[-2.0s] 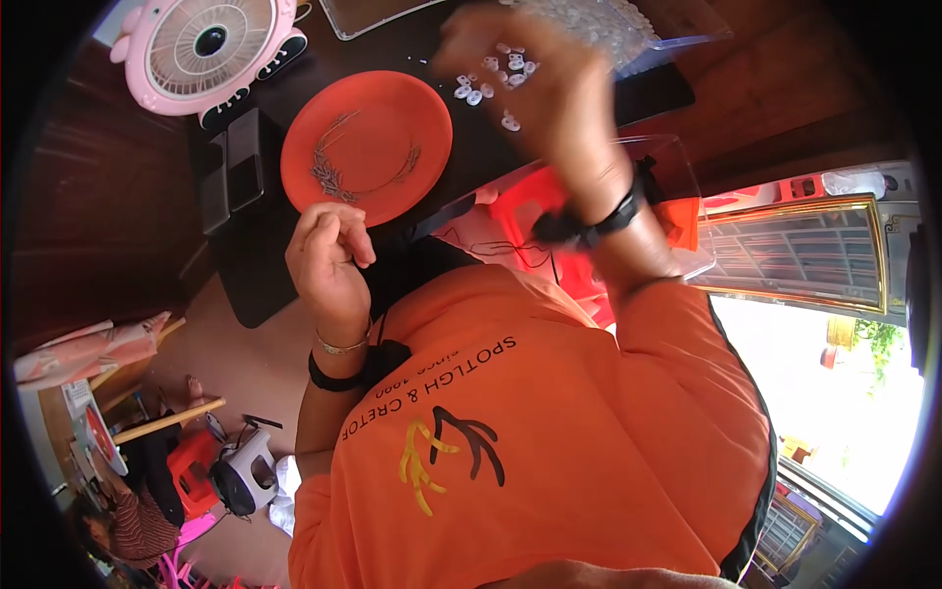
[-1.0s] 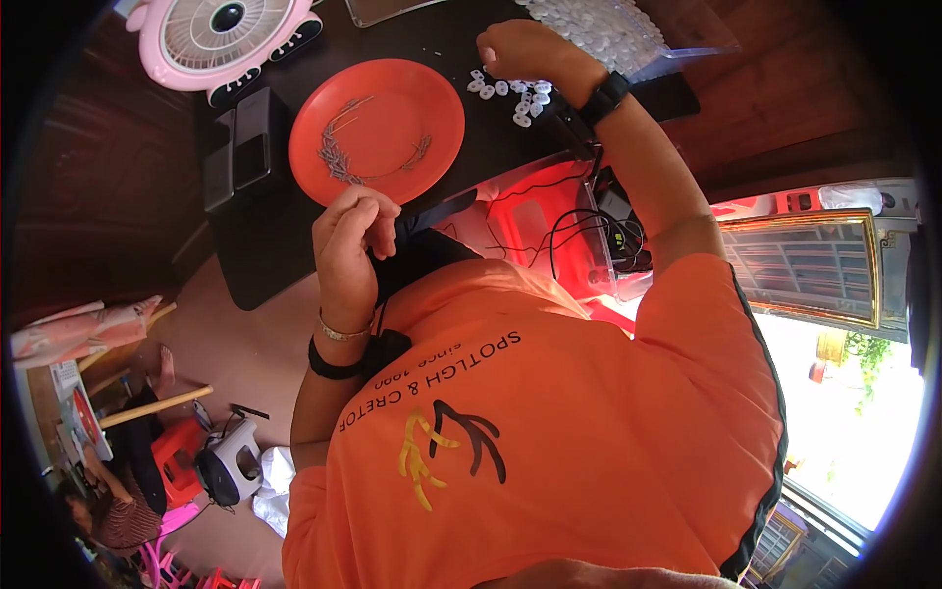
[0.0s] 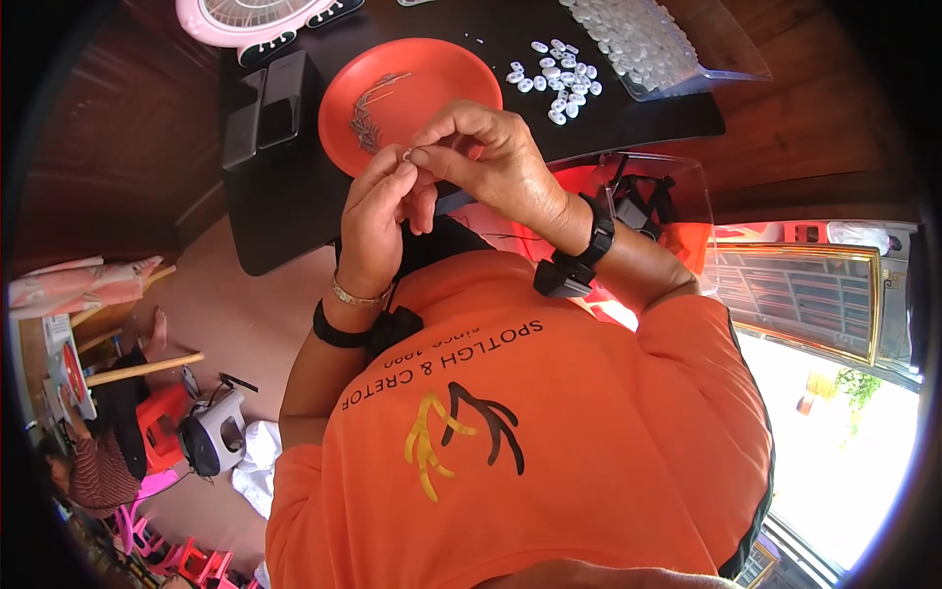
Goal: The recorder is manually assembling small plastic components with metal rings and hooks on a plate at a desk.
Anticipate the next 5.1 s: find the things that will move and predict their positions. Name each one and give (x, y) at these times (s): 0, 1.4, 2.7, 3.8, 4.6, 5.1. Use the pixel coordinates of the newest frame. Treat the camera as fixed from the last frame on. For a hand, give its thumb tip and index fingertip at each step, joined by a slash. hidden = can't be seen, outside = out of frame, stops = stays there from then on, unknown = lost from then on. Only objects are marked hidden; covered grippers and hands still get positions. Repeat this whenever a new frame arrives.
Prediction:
small white plastic double-ring insert: (406, 153) (380, 180) (393, 173) (400, 182) stops
left hand: (401, 159)/(430, 173) (375, 181)/(386, 205) (388, 174)/(397, 197) (396, 185)/(394, 212) stops
right hand: (422, 155)/(423, 153) (453, 115)/(460, 111) (429, 98)/(438, 120) (415, 173)/(417, 176) (419, 180)/(424, 178) (459, 140)/(463, 133)

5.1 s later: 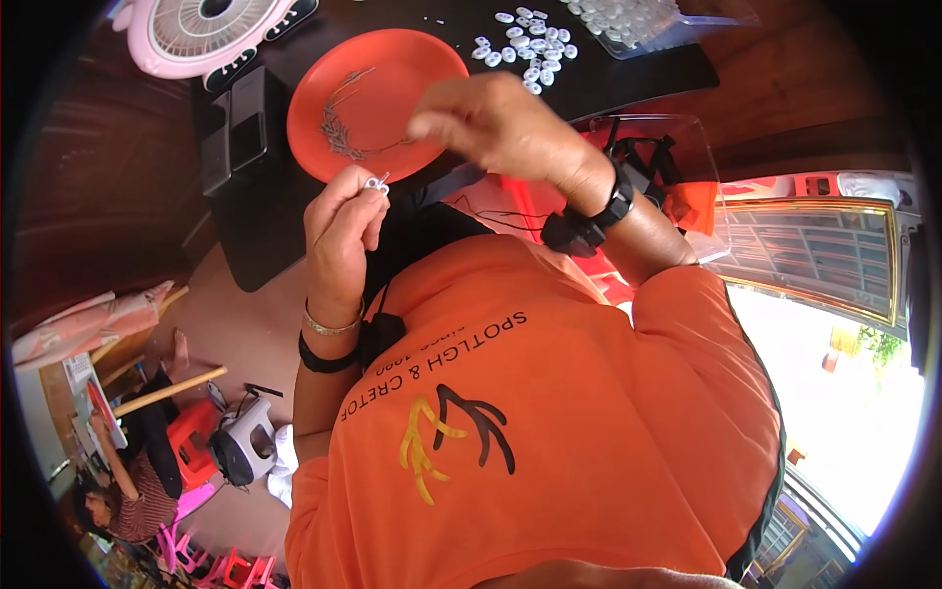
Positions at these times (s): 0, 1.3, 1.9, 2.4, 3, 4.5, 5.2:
small white plastic double-ring insert: (377, 186) (375, 177) (322, 195) (332, 192) (348, 185) (344, 194) (342, 203)
white oval two-hole plastic shell: hidden (420, 114) (343, 174) (351, 157) (350, 169) (349, 167) (354, 199)
tiny metal spring: (384, 177) (381, 165) (321, 184) (334, 179) (349, 176) (348, 182) (342, 189)
left hand: (372, 190)/(372, 216) (367, 180)/(385, 193) (312, 204)/(339, 201) (327, 196)/(344, 209) (340, 191)/(350, 214) (342, 198)/(352, 221) (328, 208)/(346, 223)
right hand: (424, 128)/(429, 120) (431, 109)/(404, 93) (356, 170)/(355, 167) (362, 150)/(356, 147) (359, 161)/(357, 157) (367, 160)/(349, 151) (369, 207)/(354, 199)

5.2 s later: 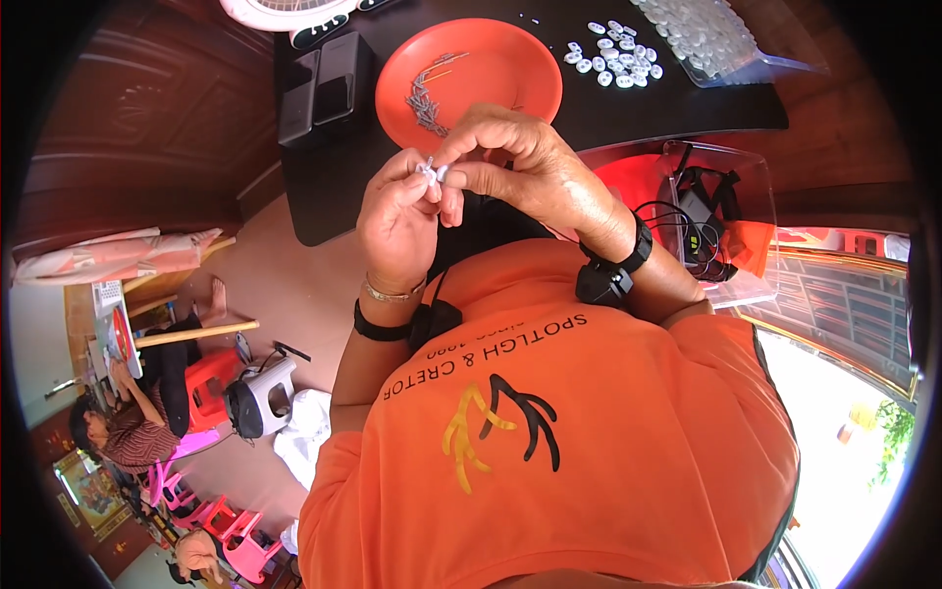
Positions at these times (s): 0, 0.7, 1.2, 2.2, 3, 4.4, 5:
small white plastic double-ring insert: (427, 174) (433, 173) (432, 176) (446, 170) hidden hidden hidden
white oval two-hole plastic shell: (440, 172) (451, 152) (450, 154) (443, 157) (431, 163) (462, 167) hidden
left hand: (412, 176)/(427, 195) (424, 176)/(426, 203) (424, 178)/(427, 206) (428, 170)/(453, 179) (413, 167)/(445, 167) (433, 168)/(454, 189) (342, 190)/(374, 190)
right hand: (453, 183)/(441, 173) (462, 146)/(446, 139) (460, 149)/(447, 144) (453, 183)/(441, 154) (445, 186)/(424, 153) (455, 190)/(450, 155) unknown

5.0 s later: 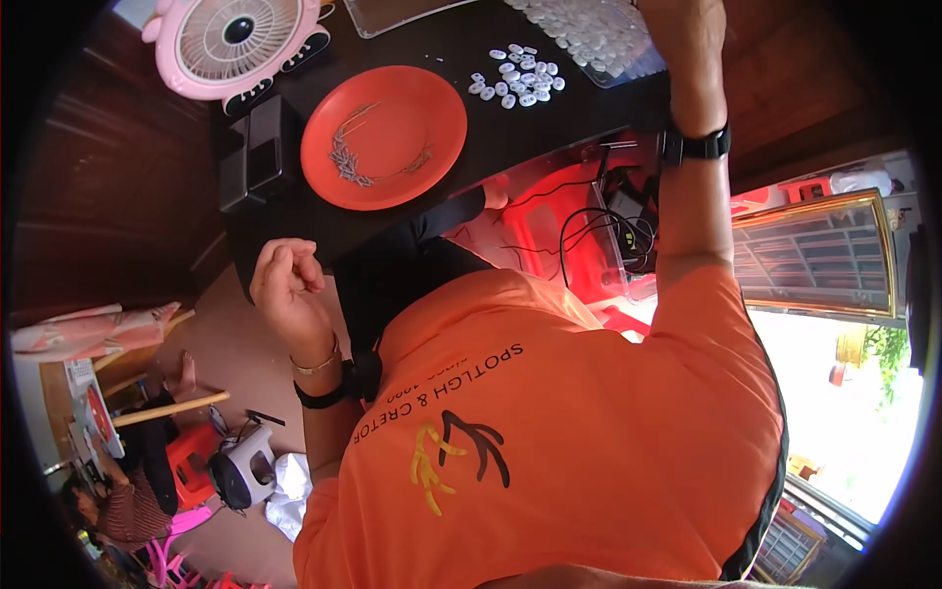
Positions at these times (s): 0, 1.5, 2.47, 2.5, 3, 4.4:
small white plastic double-ring insert: hidden (352, 241) (343, 288) (343, 288) (339, 291) (338, 250)
left hand: (278, 250)/(307, 246) (351, 242)/(377, 253) (344, 291)/(353, 304) (342, 291)/(352, 304) (337, 295)/(347, 308) (334, 252)/(346, 270)
right hand: outside (370, 245)/(364, 238) (373, 147)/(365, 142) (373, 149)/(364, 144) (368, 158)/(362, 152) (337, 233)/(343, 245)

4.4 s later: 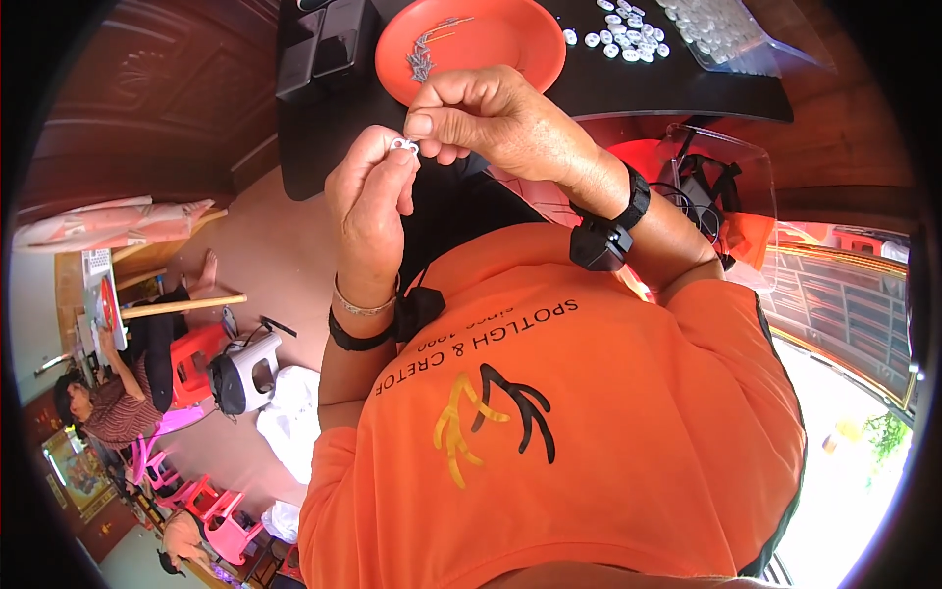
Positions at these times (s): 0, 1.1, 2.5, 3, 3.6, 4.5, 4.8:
small white plastic double-ring insert: (405, 146) hidden (412, 145) (391, 149) (365, 155) (381, 148) (389, 151)
white oval two-hole plastic shell: (570, 37) (570, 37) (473, 85) (392, 139) (410, 167) (399, 119) (399, 128)
tiny metal spring: (409, 138) hidden (417, 136) (393, 138) (365, 142) (384, 136) (392, 141)
left hand: (400, 147)/(408, 169) (416, 160)/(413, 187) (401, 145)/(419, 166) (341, 158)/(367, 170) (353, 157)/(378, 170) (371, 148)/(387, 165) (380, 152)/(393, 172)
right hand: (410, 124)/(412, 142) (420, 151)/(438, 150) (479, 75)/(479, 66) (406, 138)/(388, 129) (403, 155)/(391, 155) (413, 111)/(402, 106) (412, 119)/(401, 115)

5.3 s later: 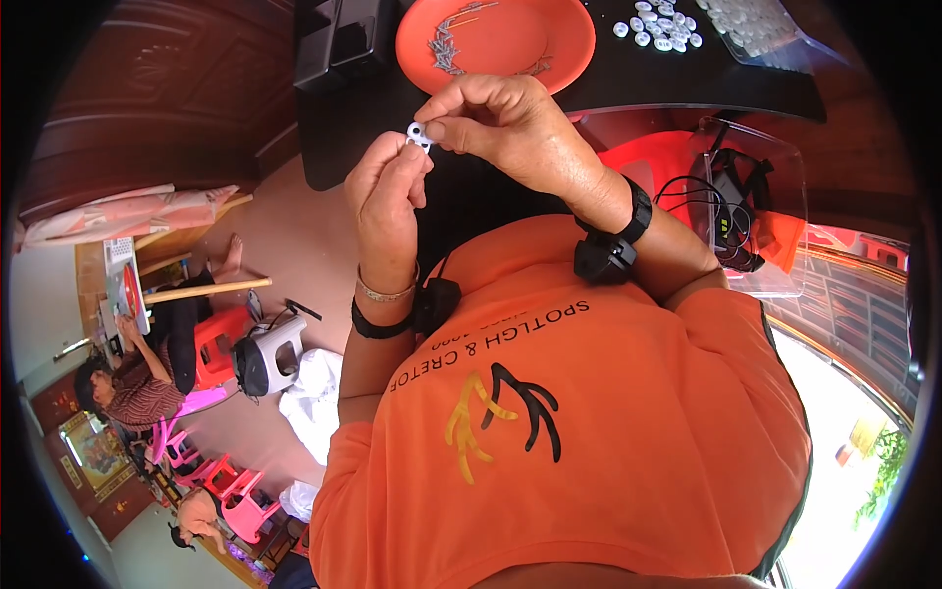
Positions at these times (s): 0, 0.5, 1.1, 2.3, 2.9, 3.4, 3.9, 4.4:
white oval two-hole plastic shell: (418, 133) (420, 138) (421, 146) (430, 154) hidden hidden hidden hidden
left hand: (411, 146)/(424, 166) (409, 145)/(433, 157) (400, 145)/(430, 153) (400, 149)/(417, 184) (395, 143)/(426, 167) (396, 150)/(436, 151) (407, 158)/(426, 176) (418, 163)/(432, 179)
right hand: (432, 129)/(425, 123) (438, 159)/(424, 132) (429, 173)/(414, 134) (422, 175)/(418, 145) (425, 177)/(422, 157) (432, 159)/(419, 141) unknown

